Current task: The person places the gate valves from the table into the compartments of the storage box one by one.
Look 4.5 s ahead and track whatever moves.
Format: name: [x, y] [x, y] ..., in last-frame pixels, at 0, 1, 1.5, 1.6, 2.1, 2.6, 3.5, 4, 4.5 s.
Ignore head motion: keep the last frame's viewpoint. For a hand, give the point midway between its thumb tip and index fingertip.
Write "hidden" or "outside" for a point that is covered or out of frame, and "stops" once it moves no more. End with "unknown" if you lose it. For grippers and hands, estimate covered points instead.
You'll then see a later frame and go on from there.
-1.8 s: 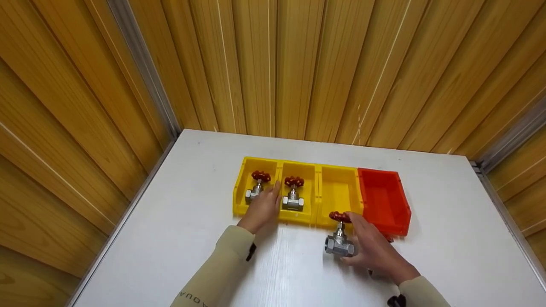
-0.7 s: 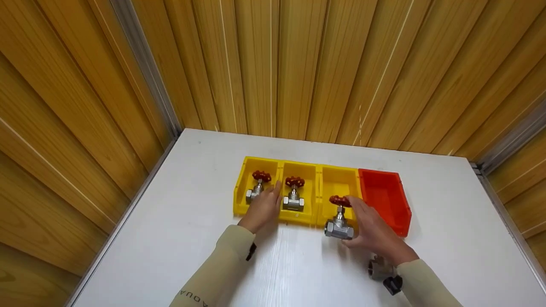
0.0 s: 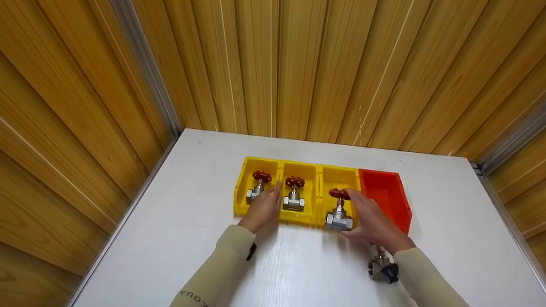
metal gate valve with red handwheel: [340, 212] [338, 204] [337, 200] [337, 199] [335, 195] [334, 198] stops
right hand: [345, 214] [343, 205] [343, 202] [343, 201] [341, 195] [338, 199] stops

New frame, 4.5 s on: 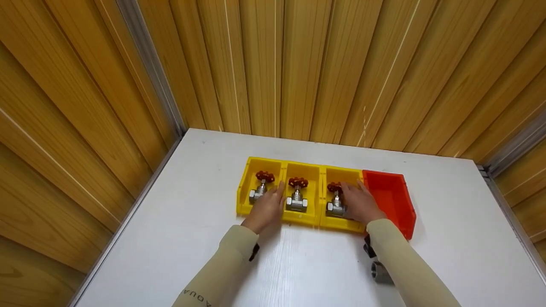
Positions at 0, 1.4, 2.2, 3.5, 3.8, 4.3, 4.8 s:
right hand: [344, 201] [348, 197] [359, 205] [378, 233] [382, 242] [386, 254] [391, 264]

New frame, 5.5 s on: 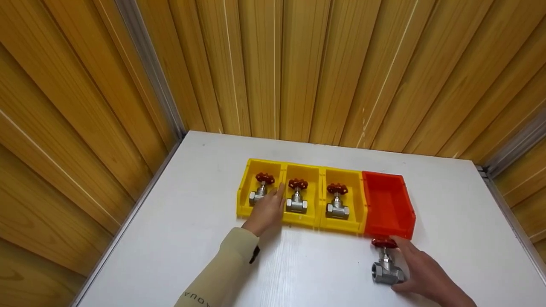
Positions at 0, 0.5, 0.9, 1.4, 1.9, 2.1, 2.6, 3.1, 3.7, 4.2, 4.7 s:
metal gate valve with red handwheel: [386, 263] [386, 263] [389, 260] [394, 250] [397, 236] [398, 230] [396, 220] [395, 213] [385, 206] stops
right hand: [392, 266] [391, 265] [394, 262] [402, 252] [406, 236] [405, 231] [403, 221] [404, 214] [391, 208] stops

